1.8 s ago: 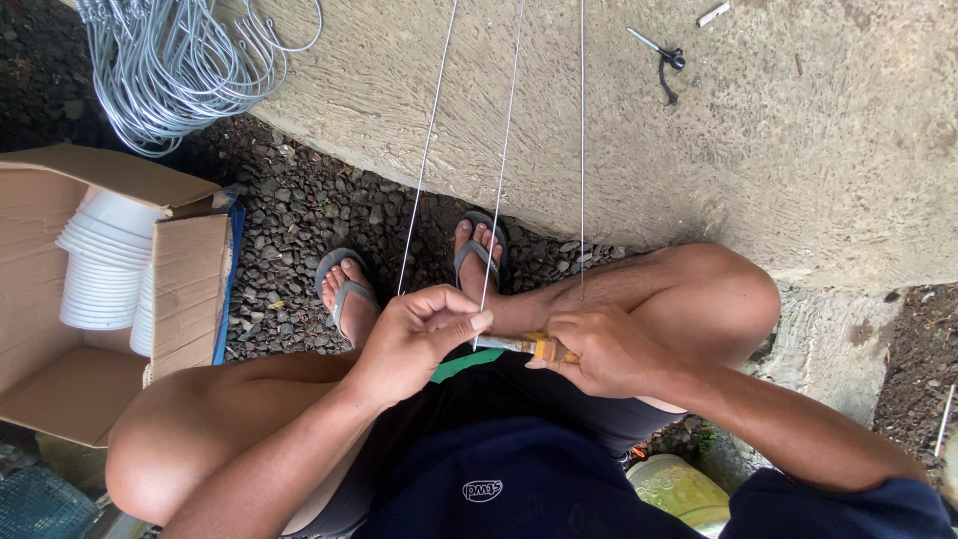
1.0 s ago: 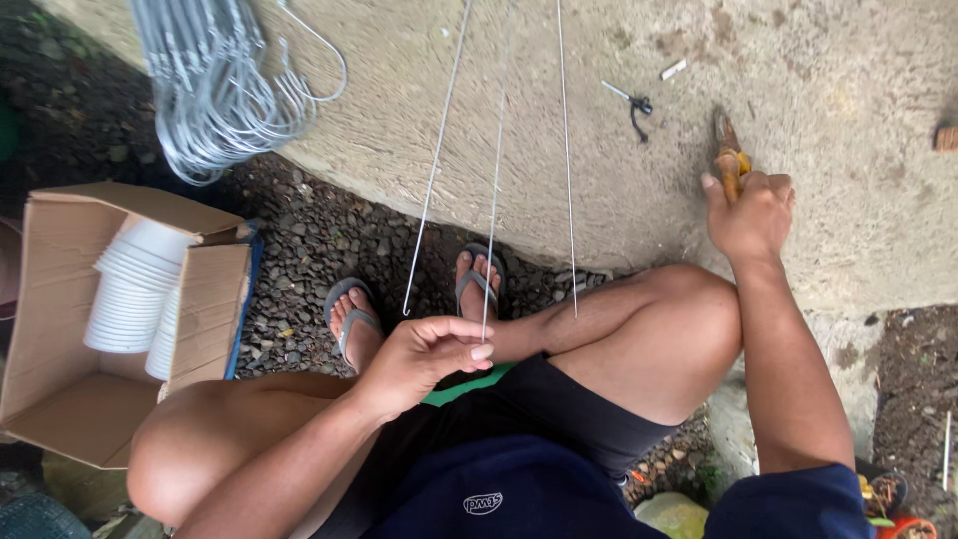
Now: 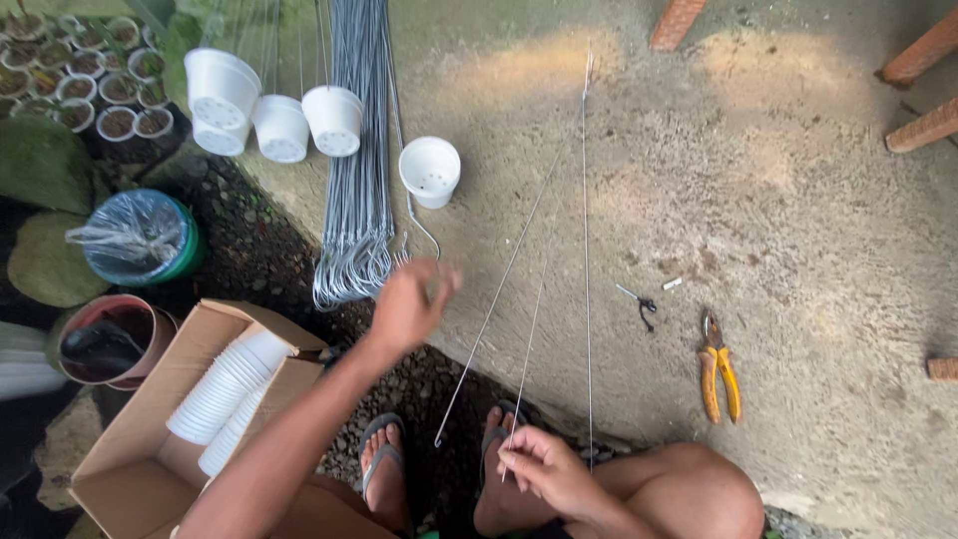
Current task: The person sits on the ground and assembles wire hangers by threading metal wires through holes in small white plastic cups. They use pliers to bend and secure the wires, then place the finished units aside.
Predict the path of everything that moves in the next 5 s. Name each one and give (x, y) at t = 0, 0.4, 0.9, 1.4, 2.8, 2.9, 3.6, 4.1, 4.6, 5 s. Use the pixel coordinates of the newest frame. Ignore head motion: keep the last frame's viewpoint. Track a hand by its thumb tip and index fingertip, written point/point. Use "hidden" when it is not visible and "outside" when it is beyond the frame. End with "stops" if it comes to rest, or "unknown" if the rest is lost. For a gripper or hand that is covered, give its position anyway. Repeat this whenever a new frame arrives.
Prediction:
three-pronged wire hanger: (545, 262) (542, 254) (539, 257) (550, 267) (560, 306) (561, 304) (543, 327) stops
small white plastic cup: (430, 168) (430, 168) (425, 146) (438, 375) (494, 505) (492, 506) (484, 511) (421, 536) (448, 500) (448, 507)
left hand: (451, 285)/(450, 277) (409, 163)/(392, 153) (397, 138)/(387, 133) (416, 330)/(421, 326) (458, 468)/(476, 468) (461, 499)/(473, 479) (483, 510)/(490, 500) (408, 460)/(405, 486) (416, 538)/(412, 534) outside
right hand: (507, 456)/(505, 456) (488, 452)/(490, 450) (486, 453)/(485, 446) (522, 456)/(519, 448) (538, 448)/(526, 462) (538, 447)/(528, 462) (508, 484)/(502, 486) (517, 479)/(506, 487) (516, 476)/(502, 474) (520, 481)/(510, 495)

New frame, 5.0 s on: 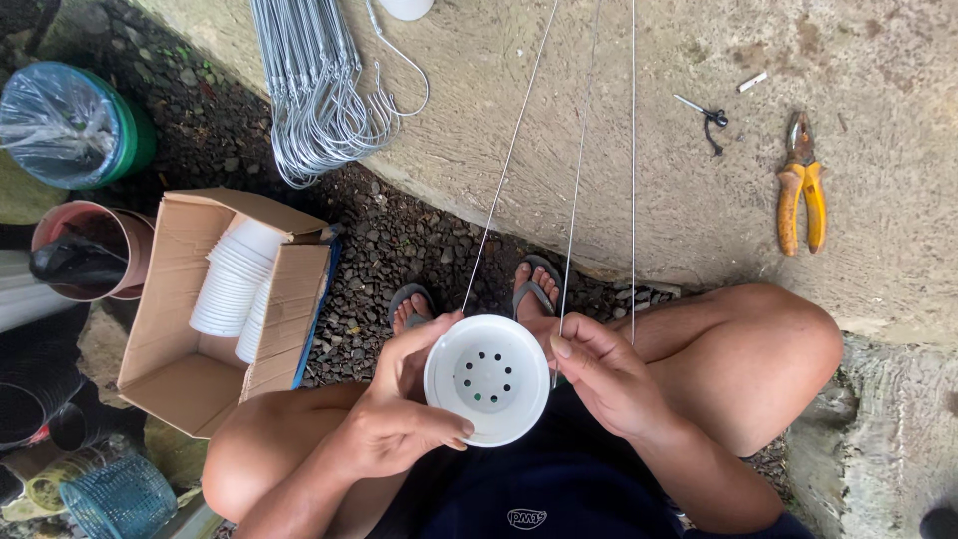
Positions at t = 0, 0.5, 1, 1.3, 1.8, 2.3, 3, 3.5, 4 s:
three-pronged wire hanger: (579, 165) (573, 179) (569, 205) (567, 204) (568, 209) (572, 212) (573, 216) (573, 217) (562, 214)
small white plastic cup: (486, 380) (509, 376) (525, 400) (518, 398) (506, 379) (523, 376) (527, 373) (514, 382) (507, 395)
left hand: (465, 446)/(460, 441) (508, 375)/(500, 377) (517, 384)/(516, 387) (532, 432)/(519, 400) (544, 425)/(516, 402) (543, 426)/(533, 414) (531, 429)/(544, 414) (521, 428)/(539, 405) (515, 425)/(530, 406)
right hand: (561, 343)/(551, 356) (545, 361)/(534, 357) (537, 376)/(536, 373) (537, 383)/(539, 384) (527, 386)/(533, 381) (534, 437)/(546, 401) (549, 437)/(556, 408) (554, 435)/(542, 391) (553, 407)/(533, 379)

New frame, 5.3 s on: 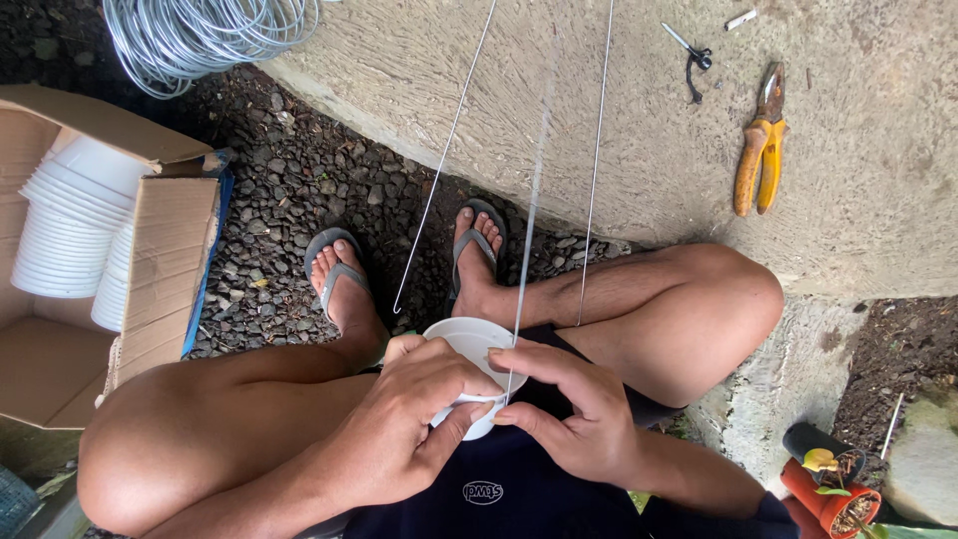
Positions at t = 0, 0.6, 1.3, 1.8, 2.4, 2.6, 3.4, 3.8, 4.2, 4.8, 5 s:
three-pronged wire hanger: (537, 172) (558, 176) (540, 175) (543, 180) (534, 181) stops
small white plastic cup: (472, 371) (471, 354) (468, 352) (468, 358) (475, 393) (478, 402) (480, 382) (482, 374) (482, 377) (469, 396) (471, 391)
left hand: (480, 417)/(496, 401) (478, 414)/(503, 400) (482, 412)/(503, 394) (482, 412)/(502, 400) (484, 438)/(487, 408) (489, 435)/(484, 410) (518, 461)/(485, 407) (521, 443)/(494, 398) (510, 452)/(490, 428) (509, 459)/(482, 424) (505, 451)/(487, 421)
right hand: (498, 420)/(512, 356) (498, 409)/(510, 378) (498, 405)/(507, 381) (499, 408)/(509, 382) (500, 432)/(526, 354) (506, 444)/(521, 380) (489, 428)/(513, 397) (493, 417)/(515, 384) (506, 443)/(510, 385) (471, 392)/(510, 370) (473, 398)/(511, 367)

